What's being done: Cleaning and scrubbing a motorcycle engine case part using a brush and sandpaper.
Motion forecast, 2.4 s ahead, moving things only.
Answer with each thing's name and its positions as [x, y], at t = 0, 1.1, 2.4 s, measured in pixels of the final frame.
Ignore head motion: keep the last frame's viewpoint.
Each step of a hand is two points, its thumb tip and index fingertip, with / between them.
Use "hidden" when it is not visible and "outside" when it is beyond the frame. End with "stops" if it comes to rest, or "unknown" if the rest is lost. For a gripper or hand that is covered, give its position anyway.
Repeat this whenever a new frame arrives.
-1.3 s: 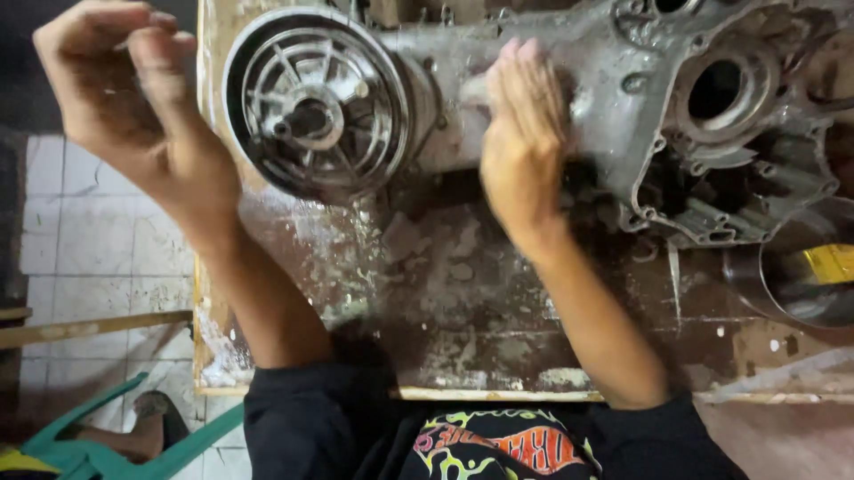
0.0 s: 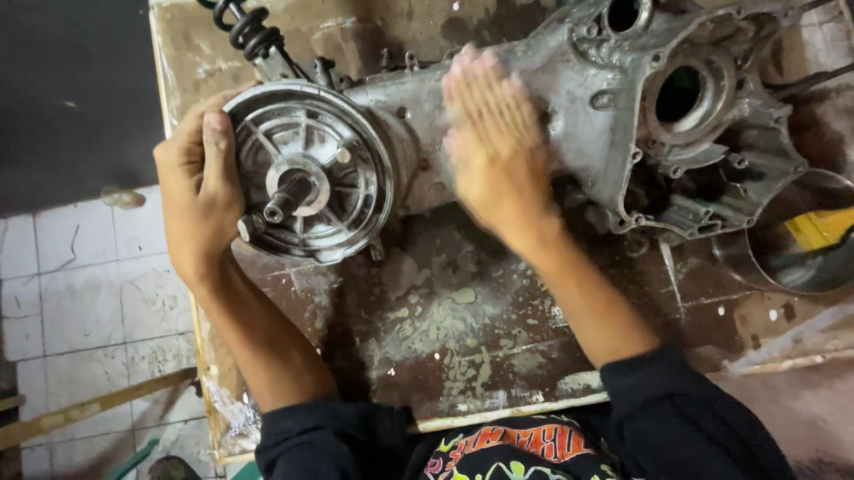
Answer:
small piece of sandpaper: [507, 104] [492, 95] [456, 91]
left hand: [222, 110]/[253, 94] [215, 136]/[239, 115] [240, 114]/[260, 96]
right hand: [462, 117]/[460, 62] [476, 123]/[450, 89] [436, 110]/[385, 91]

